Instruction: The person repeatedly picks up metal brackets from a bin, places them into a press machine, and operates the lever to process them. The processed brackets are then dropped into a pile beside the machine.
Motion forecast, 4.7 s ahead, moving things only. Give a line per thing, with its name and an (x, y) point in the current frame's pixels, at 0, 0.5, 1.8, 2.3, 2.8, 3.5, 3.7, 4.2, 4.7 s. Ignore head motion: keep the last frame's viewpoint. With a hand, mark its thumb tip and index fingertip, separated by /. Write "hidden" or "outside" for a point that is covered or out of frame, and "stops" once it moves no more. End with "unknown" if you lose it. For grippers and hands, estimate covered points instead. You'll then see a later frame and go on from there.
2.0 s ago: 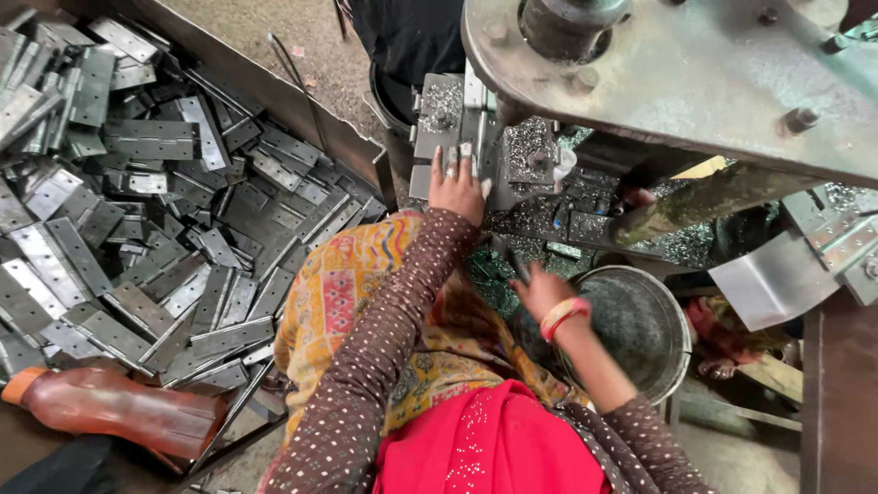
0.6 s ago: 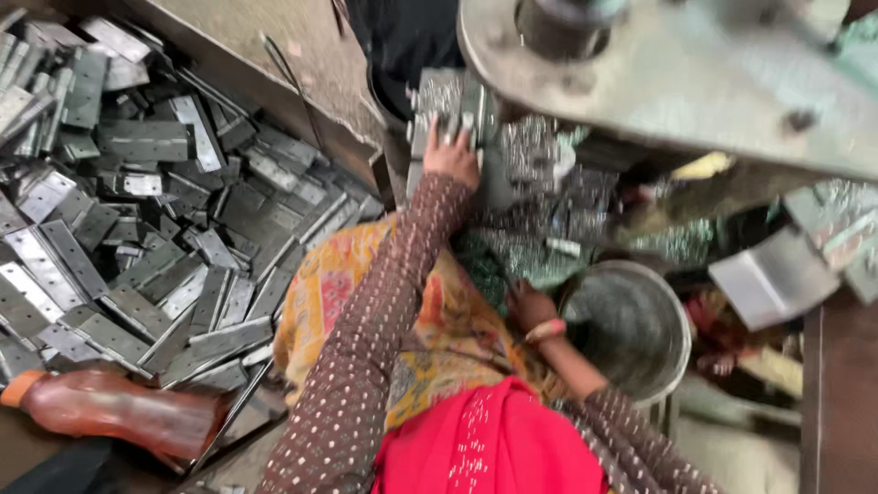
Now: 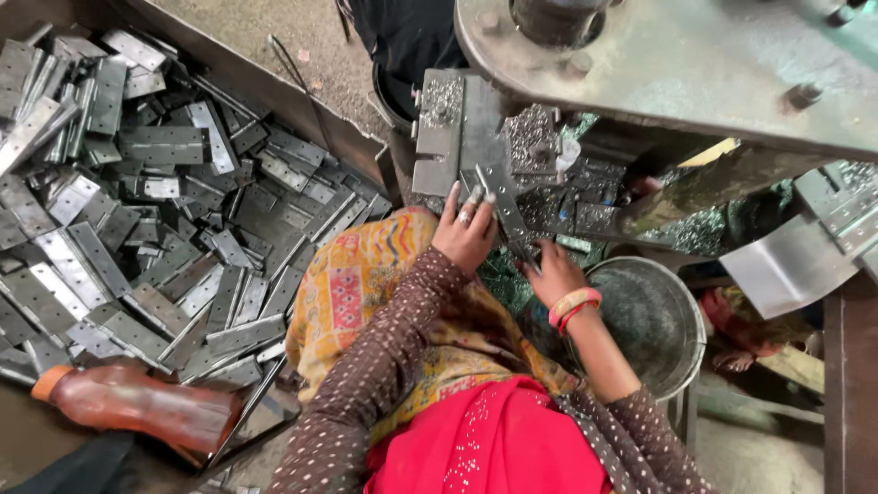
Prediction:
metal press lever: (524, 252) (511, 262) (504, 278) (512, 261) (514, 257) (517, 251) stops
steel hinge bracket: (491, 199) (449, 173) (474, 147) (478, 131) (472, 115) (476, 107) stops
left hand: (492, 227)/(487, 217) (482, 199)/(463, 194) (473, 192)/(463, 183) (478, 183)/(473, 182) (469, 178)/(473, 164) (347, 216)/(344, 196) (224, 269)/(225, 274) (238, 281)/(228, 277) (256, 240)/(256, 227)
right hand: (520, 265)/(537, 245) (509, 270)/(530, 250) (510, 299)/(526, 288) (513, 287)/(535, 272) (512, 285)/(535, 273) (514, 276)/(537, 267) stops

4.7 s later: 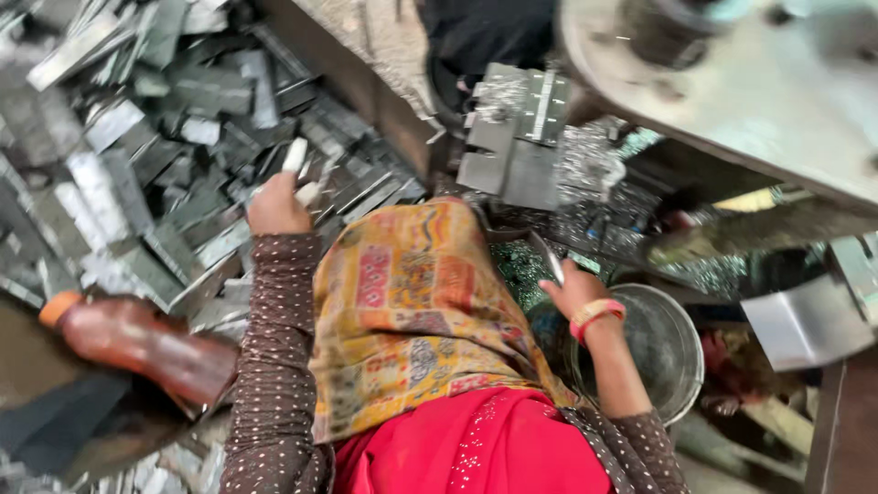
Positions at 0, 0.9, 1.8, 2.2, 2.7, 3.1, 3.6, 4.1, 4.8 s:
metal press lever: (550, 259) (529, 279) (532, 275) (538, 275) (546, 265) (532, 279) (558, 276) (551, 268) (534, 275)
steel hinge bracket: (302, 187) (527, 160) (531, 142) (536, 134) (537, 117) (538, 116) (537, 210) (506, 165) (529, 164)
left hand: (293, 198)/(296, 186) (520, 205)/(512, 191) (528, 188)/(516, 180) (536, 182)/(522, 185) (522, 189)/(526, 174) (525, 167)/(522, 165) (534, 236)/(532, 221) (533, 191)/(531, 177) (529, 209)/(515, 198)
right hand: (544, 284)/(565, 277) (529, 300)/(544, 293) (535, 298)/(548, 295) (536, 294)/(551, 287) (538, 292)/(561, 285) (529, 305)/(545, 292) (561, 267)/(583, 254) (563, 267)/(585, 254) (532, 296)/(556, 289)

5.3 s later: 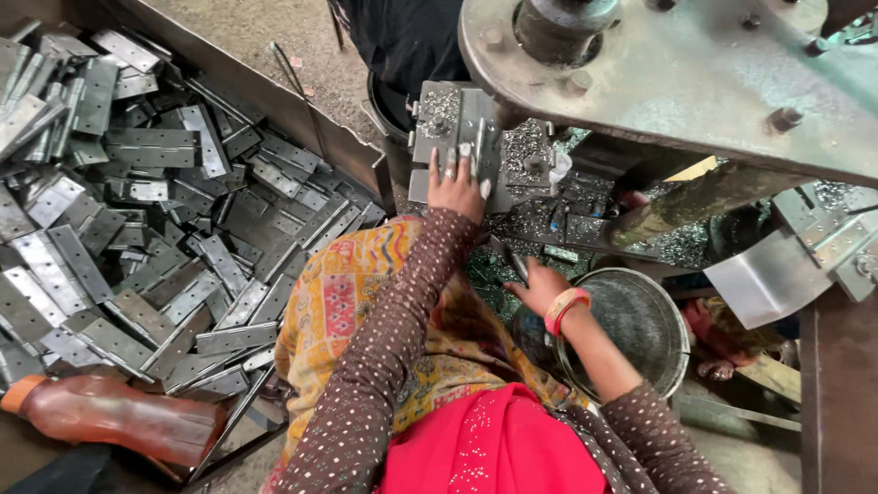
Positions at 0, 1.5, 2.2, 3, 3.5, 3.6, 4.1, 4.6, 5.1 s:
metal press lever: (516, 263) (509, 280) (513, 250) (520, 261) (524, 264) (522, 262) (522, 264) (520, 267) (509, 275)
steel hinge bracket: (477, 148) (462, 113) (487, 123) stops
steel hinge bracket: hidden hidden hidden (254, 283) (357, 206) (422, 175) (471, 170) (474, 192) (483, 160)
left hand: (481, 189)/(470, 186) (478, 162)/(463, 148) (248, 273)/(242, 274) (268, 303)/(251, 275) (368, 221)/(351, 196) (419, 189)/(425, 166) (446, 201)/(445, 193) (477, 240)/(465, 208) (484, 205)/(471, 193)
right hand: (510, 291)/(530, 277) (510, 299)/(511, 281) (514, 268)/(536, 256) (518, 284)/(536, 274) (522, 287)/(539, 278) (523, 287)/(540, 277) (518, 284)/(536, 275) (515, 293)/(536, 279) (510, 296)/(523, 289)

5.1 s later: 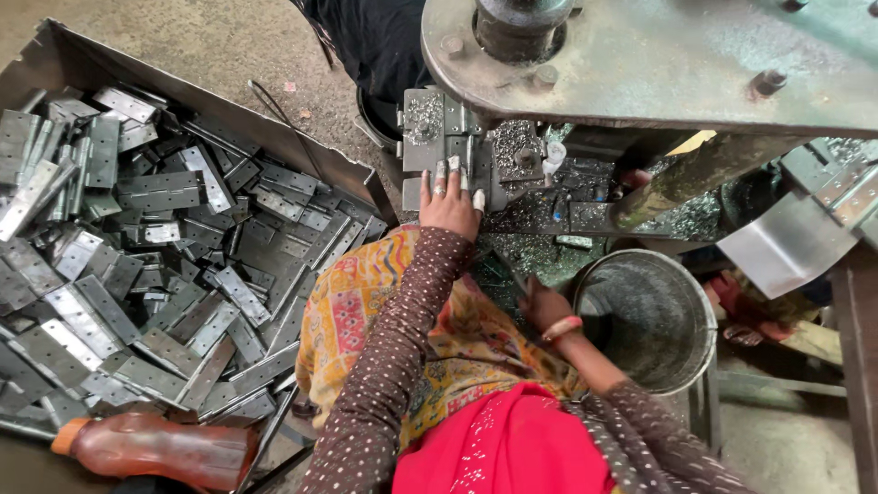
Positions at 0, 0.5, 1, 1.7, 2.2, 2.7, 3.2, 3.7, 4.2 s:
steel hinge bracket: (468, 162) (467, 152) (466, 155) (465, 137) (462, 133) (494, 210) (441, 166) (443, 187) (449, 190)
left hand: (475, 206)/(461, 196) (474, 197)/(464, 189) (474, 203)/(467, 195) (471, 186)/(473, 176) (464, 173)/(457, 169) (488, 231)/(488, 220) (451, 191)/(449, 172) (441, 205)/(418, 183) (449, 220)/(423, 194)
right hand: (516, 294)/(529, 286) (519, 282)/(537, 271) (518, 289)/(532, 272) (519, 290)/(534, 275) (512, 290)/(530, 281) (543, 243)/(564, 225) (540, 246)/(558, 230) (539, 249)/(554, 235) (537, 250)/(549, 238)

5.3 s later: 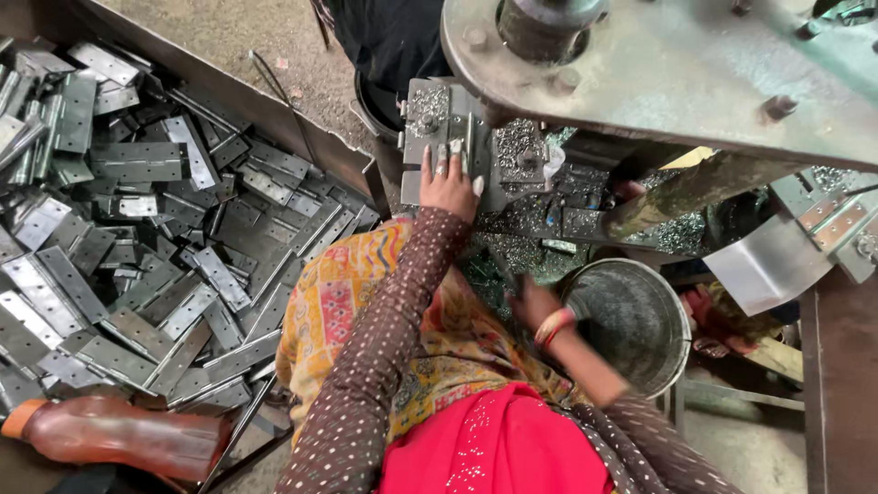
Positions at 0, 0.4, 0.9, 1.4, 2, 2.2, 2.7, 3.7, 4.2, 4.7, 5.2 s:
metal press lever: (505, 274) (514, 265) (505, 267) (504, 267) (502, 273) (521, 268) (518, 249) (511, 256) (513, 259) (509, 265) (515, 255)
steel hinge bracket: (468, 144) (470, 141) (468, 124) (471, 122) (452, 110) (468, 109) stops
steel hinge bracket: hidden hidden hidden hidden hidden hidden (256, 337) (432, 171) (449, 185) (471, 162) (473, 157)
left hand: (480, 178)/(465, 176) (472, 191)/(464, 185) (477, 181)/(470, 181) (473, 192)/(466, 190) (461, 173)/(459, 171) (439, 183)/(436, 165) (268, 344)/(258, 327) (419, 183)/(423, 175) (469, 232)/(439, 208) (474, 206)/(464, 193) (484, 198)/(467, 192)
right hand: (511, 290)/(523, 278) (512, 290)/(528, 266) (508, 290)/(526, 280) (505, 297)/(519, 285) (515, 305)/(517, 289) (511, 289)/(528, 268) (517, 269)/(539, 253) (515, 281)/(533, 267) (509, 282)/(531, 266) (510, 287)/(526, 278) (516, 284)/(537, 272)

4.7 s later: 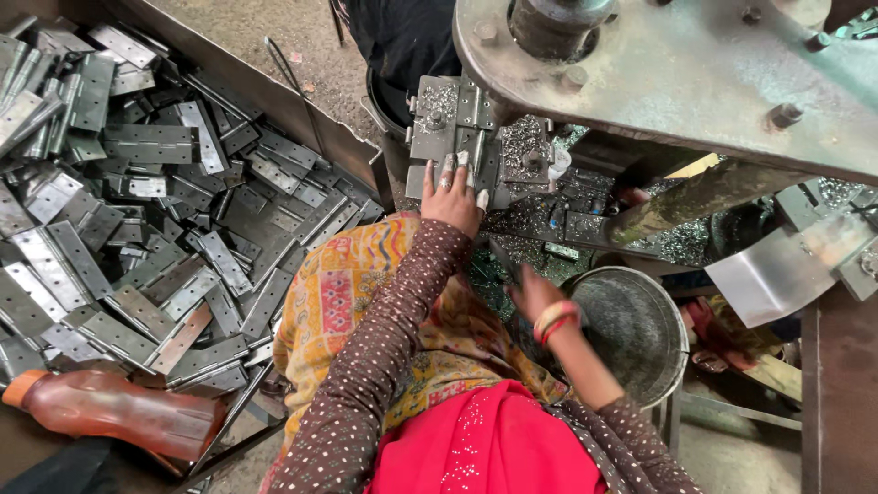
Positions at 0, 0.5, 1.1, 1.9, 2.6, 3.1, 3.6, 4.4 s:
steel hinge bracket: (475, 159) (476, 154) (476, 150) (480, 127) (481, 116) (477, 116) (478, 113) (465, 169)
left hand: (475, 203)/(466, 190) (486, 195)/(469, 189) (476, 207)/(466, 205) (479, 184)/(472, 183) (480, 159)/(472, 162) (475, 165)/(466, 165) (472, 164)/(472, 166) (490, 179)/(490, 170)
right hand: (506, 287)/(523, 279) (512, 285)/(534, 274) (512, 290)/(529, 279) (510, 284)/(529, 274) (509, 288)/(525, 284) (508, 287)/(527, 279) (510, 278)/(531, 268) (539, 252)/(559, 236)

